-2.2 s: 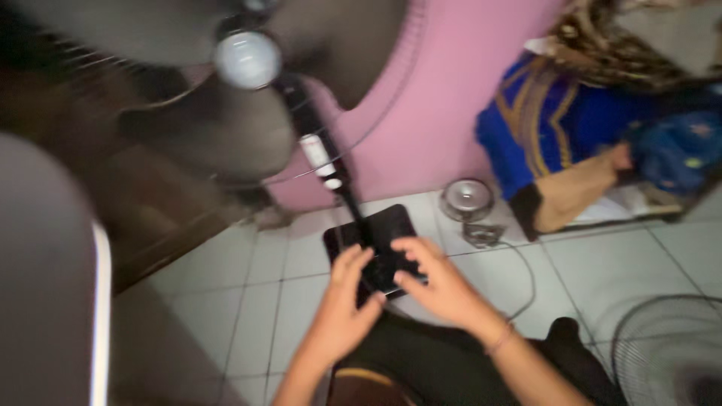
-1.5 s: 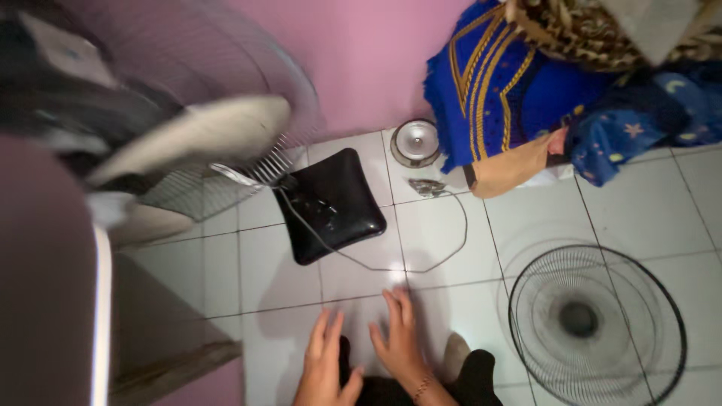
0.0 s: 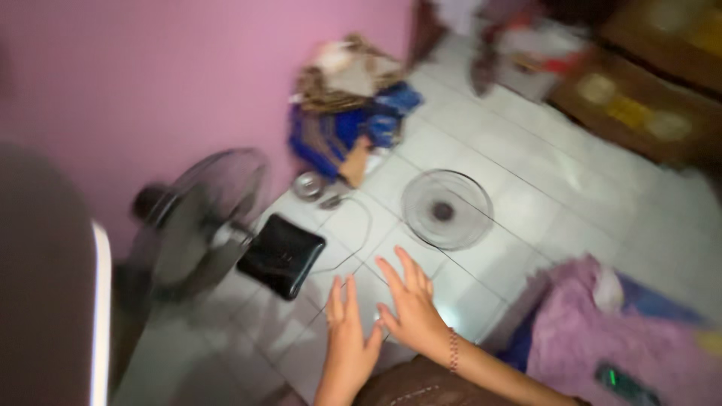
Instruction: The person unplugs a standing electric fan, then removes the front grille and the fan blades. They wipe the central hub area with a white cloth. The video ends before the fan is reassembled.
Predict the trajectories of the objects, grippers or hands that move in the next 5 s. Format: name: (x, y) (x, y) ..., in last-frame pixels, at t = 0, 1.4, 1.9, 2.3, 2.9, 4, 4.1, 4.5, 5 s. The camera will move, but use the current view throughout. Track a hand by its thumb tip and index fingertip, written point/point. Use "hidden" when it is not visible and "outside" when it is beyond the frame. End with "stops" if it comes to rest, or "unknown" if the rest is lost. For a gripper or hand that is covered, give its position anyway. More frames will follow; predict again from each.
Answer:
dark grey three-blade fan propeller: (209, 231) (209, 231) (209, 231) (209, 231) (209, 231) (259, 340) (253, 339) (251, 342) (240, 350)
light blue round blade cap: (222, 236) (222, 236) (222, 236) (222, 236) (222, 236) (252, 372) (245, 374) (242, 380) (244, 368)
left hand: (378, 323)/(347, 277) (388, 344)/(347, 295) (331, 368)/(271, 342) (308, 357)/(264, 345) (296, 354)/(269, 348) (285, 303)/(299, 297) (279, 304)/(295, 294) (279, 301)/(291, 292) (281, 304)/(295, 297)
right hand: (380, 307)/(380, 259) (384, 331)/(386, 280) (325, 351)/(310, 304) (306, 349)/(290, 307) (303, 310)/(299, 294) (284, 304)/(294, 293) (285, 306)/(291, 297) (284, 310)/(293, 308) (285, 308)/(292, 296)

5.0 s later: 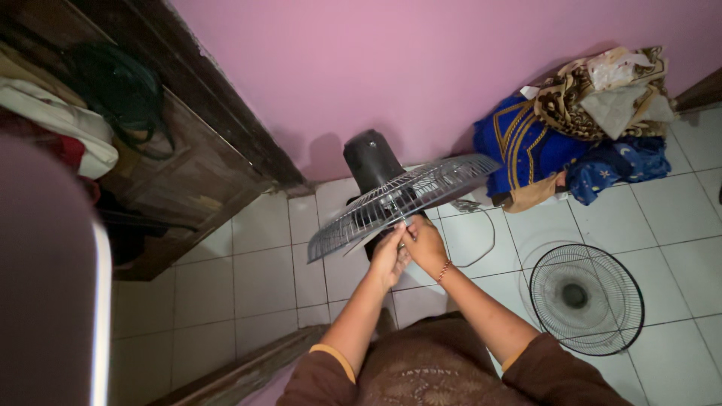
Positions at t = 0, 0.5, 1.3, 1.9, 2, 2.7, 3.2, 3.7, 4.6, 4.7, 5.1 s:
dark grey three-blade fan propeller: (397, 217) (398, 216) (392, 219) (387, 211) (387, 214) (394, 214) (387, 204) (376, 190) (384, 187) stops
light blue round blade cap: (407, 224) (406, 225) (403, 228) (394, 225) (396, 227) (399, 225) (391, 225) (382, 217) (390, 216) stops
left hand: (401, 224)/(412, 227) (397, 220)/(404, 224) (402, 232)/(394, 206) (389, 226)/(382, 208) (392, 229)/(383, 210) (393, 220)/(384, 207) (379, 206)/(374, 207) (372, 199)/(360, 201) (381, 199)/(368, 199) (382, 201)/(367, 203) (383, 204)/(370, 207)
right hand: (401, 229)/(410, 225) (397, 232)/(410, 226) (402, 229)/(406, 225) (399, 231)/(408, 227) (398, 233)/(407, 227) (400, 229)/(408, 210) (389, 214)/(397, 203) (378, 212)/(384, 204) (383, 207)/(391, 209) stops

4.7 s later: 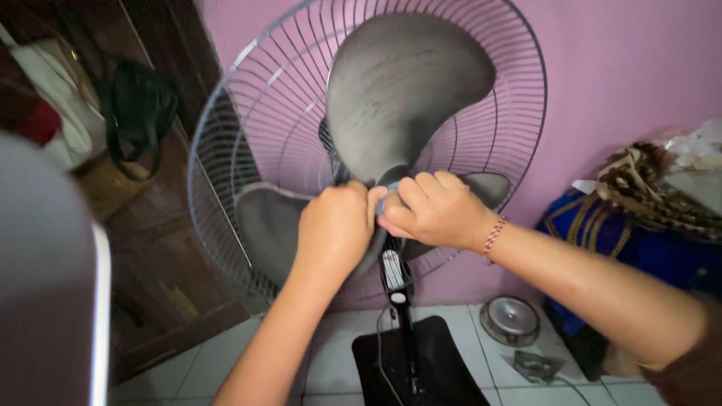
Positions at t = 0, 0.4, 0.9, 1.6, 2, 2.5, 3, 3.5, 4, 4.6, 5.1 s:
light blue round blade cap: (394, 202) (396, 197) (397, 195) hidden hidden (401, 199) (403, 196) stops
left hand: (382, 189)/(358, 206) (382, 190)/(361, 209) (374, 203)/(371, 221) (412, 190)/(418, 174) (395, 180)/(394, 172) (382, 201)/(379, 171) (395, 198)/(394, 190) (395, 184)/(401, 170) (386, 202)/(379, 176) (402, 183)/(402, 165) (378, 199)/(372, 174)
right hand: (384, 219)/(400, 202) (385, 205)/(407, 200) (379, 206)/(405, 198) (403, 223)/(407, 211) (395, 222)/(400, 207) (391, 220)/(409, 208) (398, 223)/(404, 202) (393, 220)/(398, 201) (395, 203)/(417, 193) (394, 225)/(396, 209) (392, 217)/(410, 199)

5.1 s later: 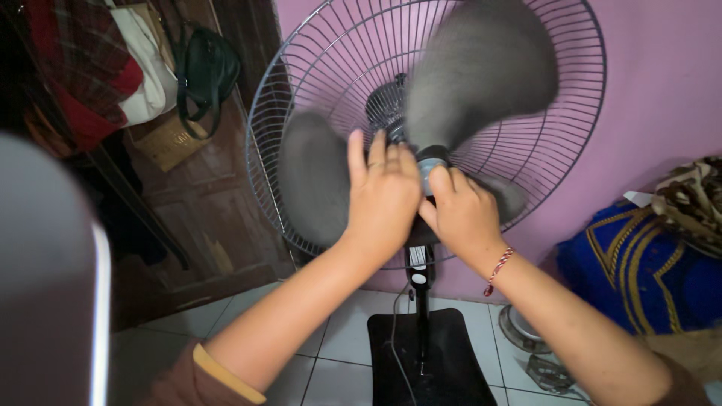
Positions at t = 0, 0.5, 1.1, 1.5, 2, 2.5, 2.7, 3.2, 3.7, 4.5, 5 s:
dark grey three-blade fan propeller: (429, 165) (420, 167) (430, 167) (432, 167) (432, 170) (440, 171) (436, 172) (430, 170) (425, 171) (430, 184) (430, 184)
light blue round blade cap: (432, 176) (423, 177) (432, 180) (438, 176) (435, 178) (442, 181) (438, 182) (431, 181) (426, 179) (412, 178) (399, 207)
left hand: (404, 179)/(402, 153) (408, 256)/(402, 225) (417, 195)/(409, 145) (427, 209)/(397, 174) (418, 233)/(414, 215) (416, 184)/(433, 153) (416, 199)/(427, 160) (415, 201)/(411, 173) (432, 196)/(424, 169) (417, 194)/(411, 167) (407, 220)/(403, 192)
right hand: (414, 198)/(436, 183) (409, 193)/(434, 184) (416, 189)/(443, 187) (427, 174)/(453, 183) (421, 180)/(454, 178) (428, 203)/(438, 179) (432, 204)/(443, 178) (424, 200)/(443, 180) (428, 207)/(443, 177) (721, 188)/outside (704, 187)/(718, 180)

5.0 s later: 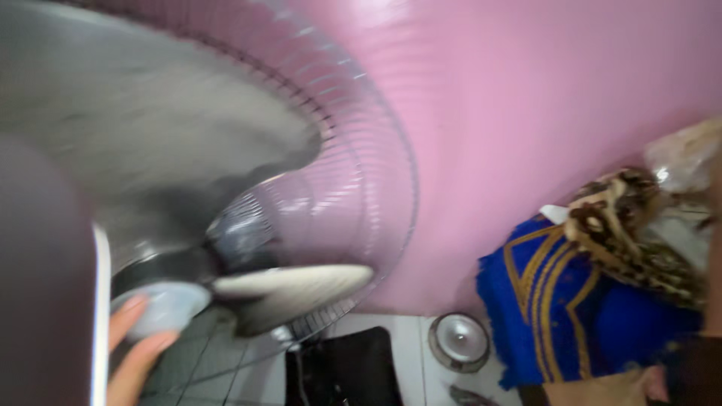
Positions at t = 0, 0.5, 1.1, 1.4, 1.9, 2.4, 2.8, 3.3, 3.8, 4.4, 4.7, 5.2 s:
dark grey three-blade fan propeller: (164, 276) (164, 276) (164, 276) (164, 276) (164, 276) (181, 291) (207, 271) (216, 263) (206, 270) (197, 276) (205, 275) (172, 294)
light blue round blade cap: (161, 309) (214, 289) (187, 304) (183, 302) (184, 301) (197, 296) (204, 289) (198, 295) (197, 294) (201, 293) (203, 294) (206, 289)
white cloth wipe: hidden hidden (639, 337) (616, 271) (406, 318) (84, 377) (89, 363) (76, 394) (81, 391) (92, 394) (109, 391) (118, 382)
crumpled plastic wipes packet: (684, 156) (648, 261) outside outside outside outside hidden hidden hidden hidden hidden hidden
left hand: (188, 321)/(167, 283) (228, 311)/(204, 278) (206, 326)/(178, 293) (204, 323)/(178, 290) (206, 324)/(176, 290) (182, 331)/(166, 306) (194, 304)/(163, 262) (229, 330)/(177, 289) (247, 387)/(234, 374) (202, 327)/(155, 276) (255, 387)/(210, 311) (161, 313)/(127, 267)
right hand: (639, 168)/(655, 156) (619, 216)/(630, 195) (666, 354)/(662, 323) (644, 276)/(629, 258) (439, 341)/(424, 297) (221, 335)/(183, 323) (221, 321)/(188, 311) (191, 307)/(182, 289) (188, 306)/(192, 285) (189, 303)/(199, 286) (191, 297)/(214, 284) (196, 298)/(211, 280)

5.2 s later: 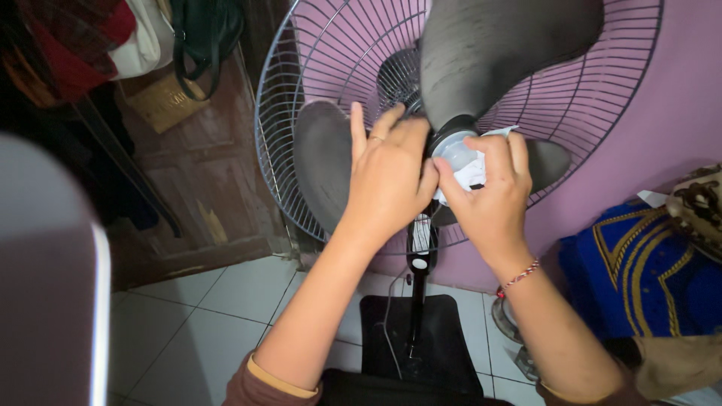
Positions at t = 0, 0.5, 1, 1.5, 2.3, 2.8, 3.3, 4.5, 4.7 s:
dark grey three-blade fan propeller: (452, 143) (452, 138) (456, 136) (456, 135) (464, 135) (453, 138) (467, 137) stops
light blue round blade cap: (456, 153) (455, 151) (464, 147) (460, 148) (466, 147) (463, 148) (472, 151) stops
left hand: (427, 160)/(423, 117) (430, 206)/(415, 157) (437, 160)/(450, 106) (427, 191)/(424, 136) (444, 163)/(443, 104) (453, 236)/(441, 230) (455, 154)/(474, 105) (451, 148)/(479, 113) (449, 151)/(472, 115)
right hand: (439, 161)/(469, 144) (440, 159)/(475, 149) (448, 160)/(478, 147) (446, 153)/(482, 152) stops

